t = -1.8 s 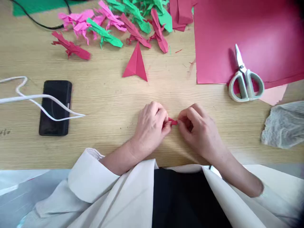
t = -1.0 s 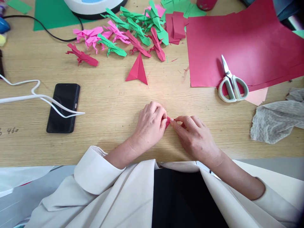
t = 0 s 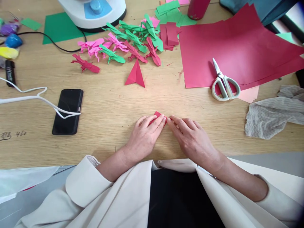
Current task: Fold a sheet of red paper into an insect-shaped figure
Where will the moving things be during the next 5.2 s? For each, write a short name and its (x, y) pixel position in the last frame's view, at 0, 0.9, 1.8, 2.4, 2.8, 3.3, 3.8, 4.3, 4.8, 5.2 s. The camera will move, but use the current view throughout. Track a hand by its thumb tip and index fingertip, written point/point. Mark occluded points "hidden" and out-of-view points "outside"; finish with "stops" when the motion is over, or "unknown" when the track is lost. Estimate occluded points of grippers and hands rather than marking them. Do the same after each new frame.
small folded red paper: (160, 117) (165, 121) (163, 100) (168, 99) (169, 102) (168, 102) (166, 104) (162, 104) (156, 106) (155, 106)
left hand: (158, 131)/(168, 120) (165, 120)/(165, 116) (161, 94)/(159, 95) (166, 98)/(161, 101) (169, 109)/(169, 107) (167, 105)/(164, 105) (159, 94)/(168, 95) (161, 99)/(158, 100) (160, 102)/(162, 105) (162, 104)/(161, 107)
right hand: (179, 132)/(166, 121) (182, 123)/(174, 113) (160, 98)/(162, 101) (161, 102)/(163, 103) (167, 103)/(167, 104) (164, 106)/(164, 105) (165, 99)/(163, 99) (169, 94)/(165, 94) (164, 100)/(166, 100) (162, 101)/(168, 104)

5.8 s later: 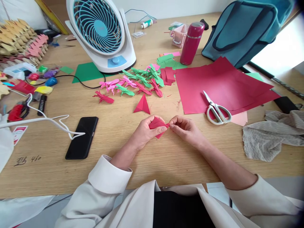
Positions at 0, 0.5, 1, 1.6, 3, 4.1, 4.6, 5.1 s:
small folded red paper: (159, 127) (159, 123) (162, 124) (157, 125) (153, 126) (152, 130) stops
white-handled scissors: (216, 110) (216, 110) (216, 110) (216, 110) (194, 133) (178, 162) stops
left hand: (168, 128)/(162, 124) (155, 113)/(161, 113) (164, 126)/(167, 119) (166, 128)/(166, 127) (162, 125)/(161, 124) (159, 128)/(162, 129) stops
right hand: (169, 125)/(171, 127) (170, 123)/(172, 127) (170, 123)/(173, 127) (172, 130)/(171, 131) (200, 145)/(191, 134) (173, 167)/(176, 169) (174, 164)/(176, 169) (173, 162)/(176, 167)

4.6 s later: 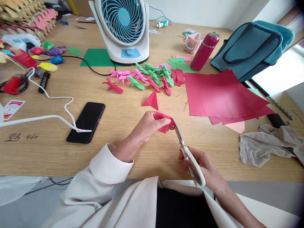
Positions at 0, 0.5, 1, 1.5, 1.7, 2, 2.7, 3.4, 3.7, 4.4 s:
small folded red paper: (164, 122) (164, 122) (164, 122) (165, 122) (165, 122) (165, 121) (166, 118) (169, 126) stops
white-handled scissors: (187, 154) (186, 153) (185, 152) (186, 152) (189, 149) (198, 137) (203, 115) stops
left hand: (173, 121)/(173, 123) (172, 121)/(173, 122) (172, 121)/(172, 122) (173, 121)/(174, 122) (173, 121)/(174, 122) (174, 120)/(174, 122) (173, 116)/(171, 116) (173, 123)/(173, 124) (174, 124)/(174, 127) (174, 125)/(172, 127)
right hand: (182, 157)/(181, 163) (182, 155)/(180, 162) (179, 155)/(181, 162) (180, 154)/(181, 161) (183, 154)/(183, 159) (193, 143)/(198, 147) (204, 119)/(208, 117) (181, 126)/(177, 126) (178, 122)/(180, 123) (181, 126)/(176, 123)

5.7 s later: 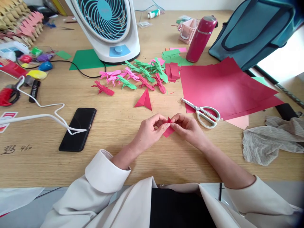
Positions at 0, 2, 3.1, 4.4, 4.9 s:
small folded red paper: (169, 128) (166, 127) (164, 126) (167, 120) (167, 121)
left hand: (170, 124)/(169, 124) (167, 121)/(160, 120) (161, 120)/(162, 117) unknown
right hand: (169, 124)/(171, 125) (166, 174)/(166, 170) (162, 122)/(160, 124) (164, 116)/(165, 114) (164, 117)/(165, 114)

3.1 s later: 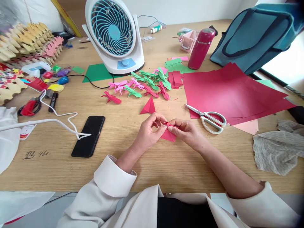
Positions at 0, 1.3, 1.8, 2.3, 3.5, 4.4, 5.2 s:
small folded red paper: (169, 132) (172, 126) (172, 127) (177, 122) (176, 123) (173, 128) (175, 131)
right hand: (167, 128)/(165, 130) (168, 123)/(169, 120) (169, 123)/(170, 120) (174, 118)/(175, 114) (174, 119)/(173, 116) (172, 123)/(171, 121) (171, 123)/(170, 123)

